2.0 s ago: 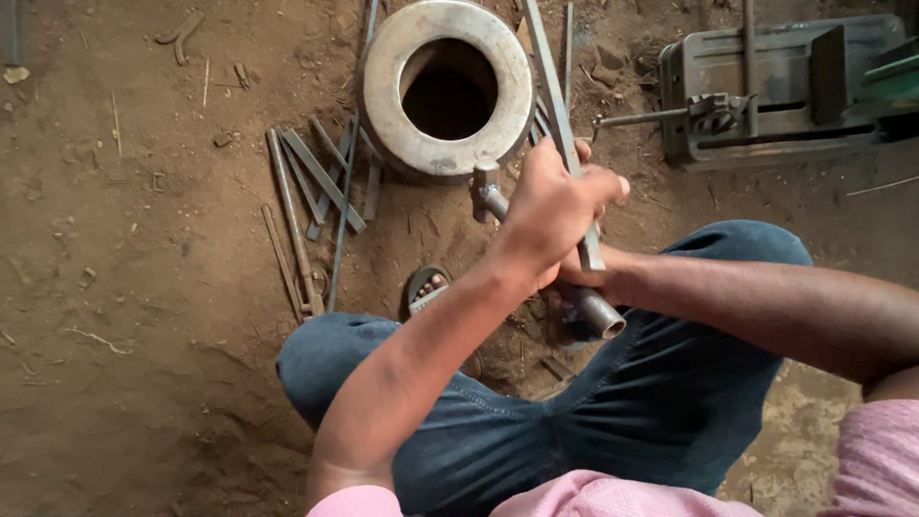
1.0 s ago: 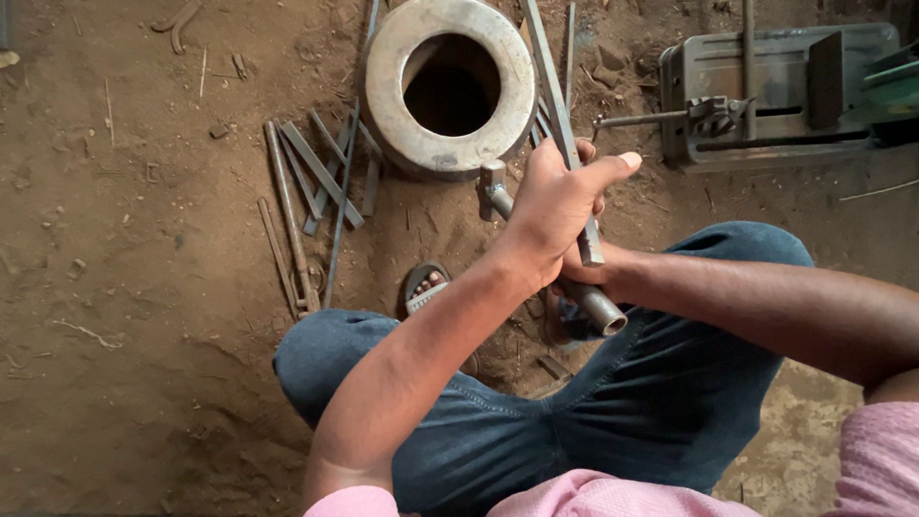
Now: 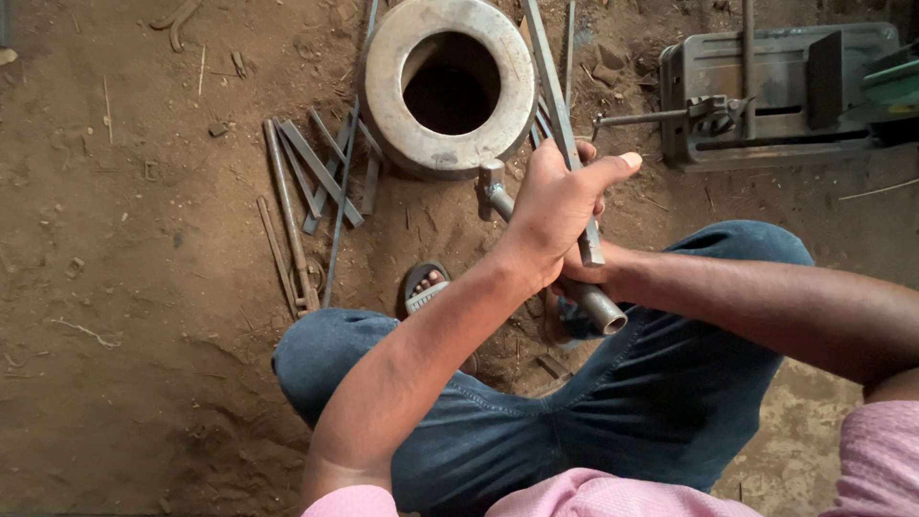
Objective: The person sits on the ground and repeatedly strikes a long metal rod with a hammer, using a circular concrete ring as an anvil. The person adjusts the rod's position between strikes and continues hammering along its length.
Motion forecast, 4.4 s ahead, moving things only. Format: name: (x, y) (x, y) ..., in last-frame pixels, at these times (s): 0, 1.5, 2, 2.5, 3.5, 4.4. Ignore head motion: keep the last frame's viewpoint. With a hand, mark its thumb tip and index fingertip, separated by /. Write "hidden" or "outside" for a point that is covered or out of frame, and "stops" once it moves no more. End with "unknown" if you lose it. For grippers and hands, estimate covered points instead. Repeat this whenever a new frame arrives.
long square metal rod: (556, 103) (363, 114) (398, 130) (386, 144) stops
hammer with steel pipe handle: (537, 241) (535, 246) (542, 162) (434, 119) (422, 126) (447, 85)
left hand: (630, 157)/(598, 156) (345, 236)/(333, 232) (361, 320)/(353, 296) (329, 337)/(326, 324) (326, 335)/(335, 327) (328, 333)/(338, 329)
right hand: (527, 247)/(541, 266) (514, 263)/(544, 275) (538, 195)/(547, 217) (437, 143)/(453, 152) (429, 148)/(447, 157) (444, 104)/(455, 126)

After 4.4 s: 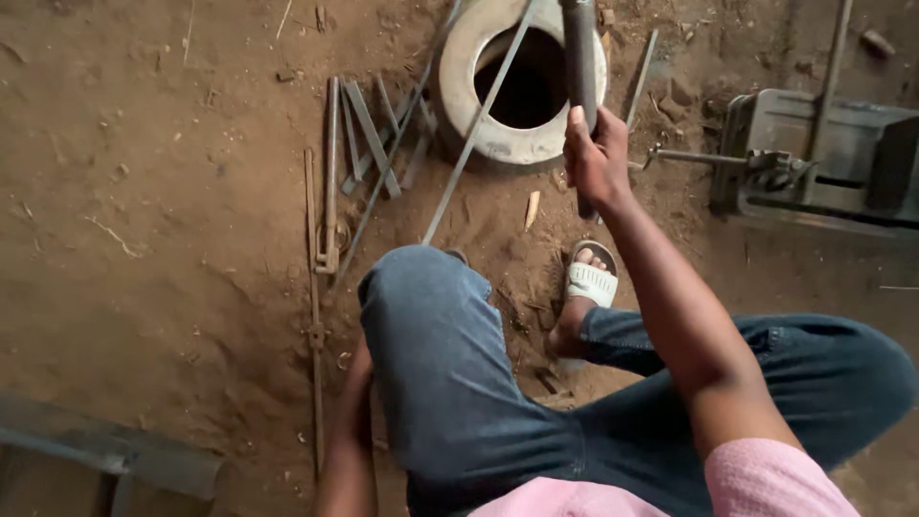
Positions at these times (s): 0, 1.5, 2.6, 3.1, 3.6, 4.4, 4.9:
long square metal rod: (470, 144) (471, 148) (483, 157) (482, 167) (488, 172) (488, 183) (459, 185)
hammer with steel pipe handle: (582, 86) (661, 63) (627, 62) (659, 56) (652, 54) (651, 52) (613, 78)
left hand: (375, 306)/(382, 305) (381, 335)/(387, 332) (378, 342)/(383, 342) (381, 351)/(389, 355) (381, 350)/(388, 353) (382, 357)/(376, 364) (372, 357)/(363, 378)
right hand: (575, 103)/(575, 127) (672, 65)/(641, 91) (623, 61)/(613, 99) (649, 58)/(633, 82) (645, 62)/(632, 88) (653, 54)/(635, 81) (603, 82)/(603, 112)

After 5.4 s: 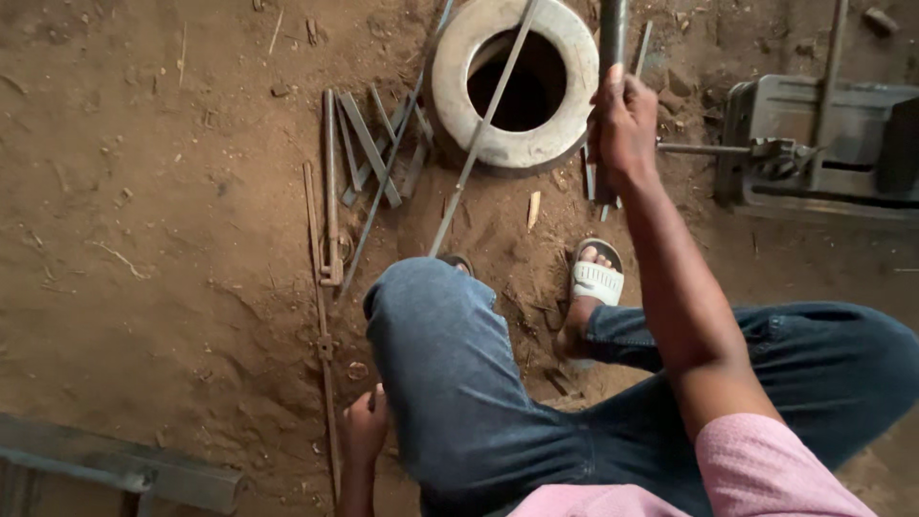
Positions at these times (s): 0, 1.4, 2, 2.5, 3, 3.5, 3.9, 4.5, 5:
long square metal rod: (452, 204) (459, 219) (454, 223) (457, 232) (455, 232) (460, 252) (457, 237) (455, 236) (451, 231)
hammer with steel pipe handle: (612, 65) (621, 58) (607, 59) (611, 46) (652, 25) (609, 66) (625, 31) (647, 43) (624, 41)
left hand: (381, 385)/(378, 407) (361, 418)/(358, 435) (360, 430)/(359, 458) (362, 441)/(367, 456) (360, 440)/(368, 450) (368, 445)/(375, 452) (369, 443)/(375, 448) (369, 448)/(363, 458) (361, 447)/(356, 465)
right hand: (618, 66)/(601, 98) (627, 59)/(614, 91) (608, 65)/(601, 93) (615, 42)/(613, 71) (649, 20)/(632, 47) (616, 63)/(604, 97) (614, 44)/(608, 68) (652, 48)/(626, 67) (619, 43)/(610, 75)

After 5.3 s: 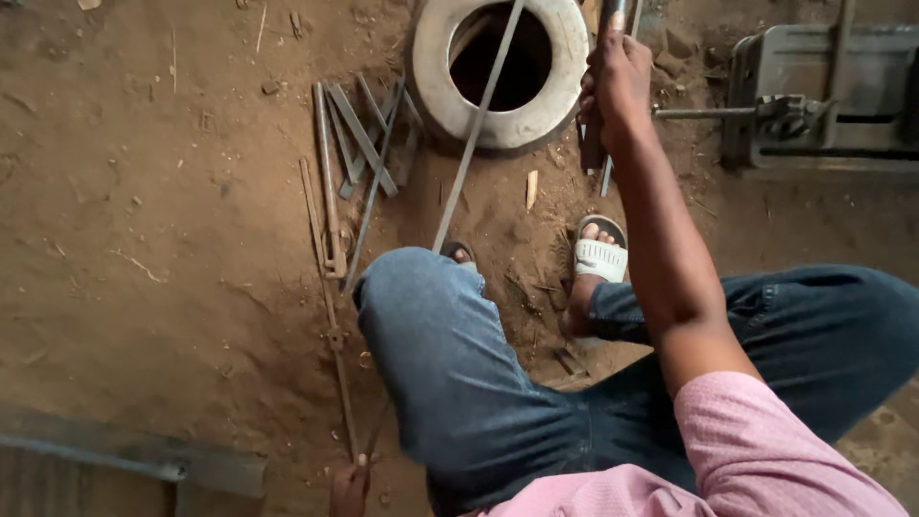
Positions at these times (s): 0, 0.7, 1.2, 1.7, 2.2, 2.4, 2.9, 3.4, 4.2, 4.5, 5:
long square metal rod: (444, 230) (452, 236) (447, 229) (446, 232) (455, 233) (467, 230) (453, 186) (449, 182) (456, 156) (458, 153) (457, 138)
hammer with steel pipe handle: (612, 36) (586, 41) (587, 44) (613, 46) (622, 38) (648, 17) (618, 42) (581, 45) (582, 42) (576, 48) (567, 56)
left hand: (367, 445)/(380, 457) (362, 440)/(371, 456) (352, 444)/(354, 466) (357, 438)/(360, 460) (367, 433)/(362, 466) (377, 429)/(371, 461) (395, 368)/(393, 400) (386, 357)/(385, 389) (381, 311)/(386, 341) (389, 309)/(388, 318) (390, 295)/(388, 300)
right hand: (615, 27)/(597, 57) (590, 28)/(587, 52) (580, 45)/(587, 77) (611, 26)/(611, 36) (627, 27)/(608, 55) (641, 14)/(628, 56) (611, 29)/(603, 69) (574, 52)/(570, 83) (569, 47)/(575, 73) (574, 36)/(574, 68) (564, 61)/(566, 92)

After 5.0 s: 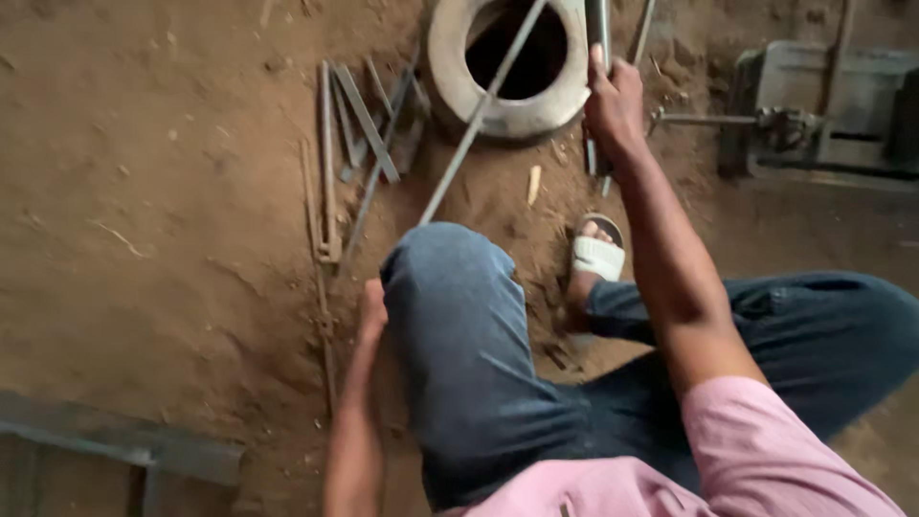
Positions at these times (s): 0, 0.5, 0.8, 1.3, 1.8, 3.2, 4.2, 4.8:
long square metal rod: (472, 129) (482, 127) (480, 118) (476, 123) (482, 111) (720, 96) (672, 45) (689, 36)
hammer with steel pipe handle: (599, 50) (589, 68) (604, 57) (612, 72) (633, 67) (819, 156) (794, 160) (786, 170)
left hand: (395, 283)/(392, 287) (403, 268)/(399, 265) (411, 261)/(408, 270) (425, 224)/(425, 259) (433, 219)/(433, 253) (765, 194)/(741, 192) (668, 115)/(700, 127) (688, 108)/(692, 130)
right hand: (596, 55)/(594, 86) (581, 68)/(580, 100) (593, 66)/(586, 91) (602, 69)/(590, 97) (640, 66)/(615, 94) (799, 149)/(807, 168) (774, 156)/(779, 172) (765, 165)/(772, 182)

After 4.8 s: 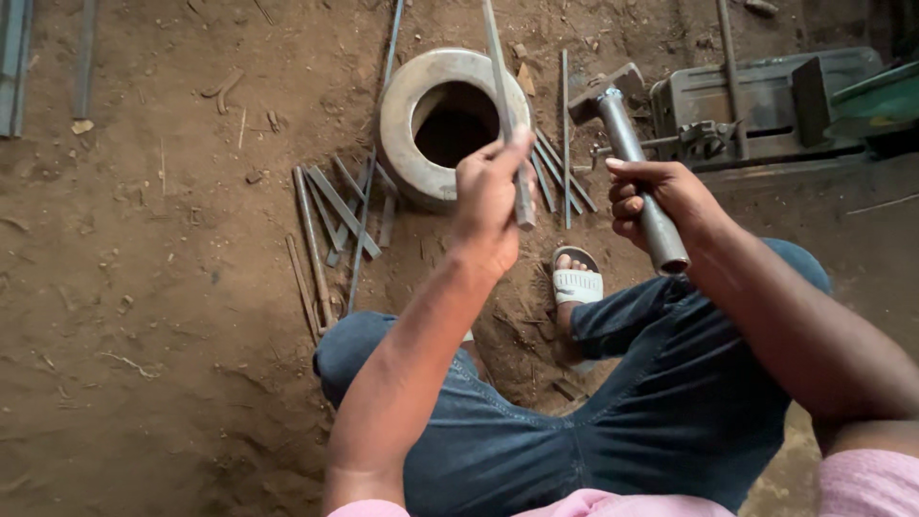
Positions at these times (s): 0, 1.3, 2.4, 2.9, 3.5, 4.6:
long square metal rod: (500, 79) (499, 85) (457, 95) (388, 100) (365, 163) (403, 130)
hammer with steel pipe handle: (632, 161) (634, 158) (638, 159) (624, 170) (615, 182) (596, 168)
left hand: (521, 132)/(532, 149) (536, 158)/(542, 156) (438, 226)/(432, 213) (337, 250)/(332, 220) (357, 306)/(345, 285) (365, 265)/(364, 253)
right hand: (615, 161)/(627, 173) (618, 159)/(624, 173) (618, 155)/(623, 171) (608, 167)/(619, 185) (597, 181)/(609, 199) (580, 175)/(593, 190)

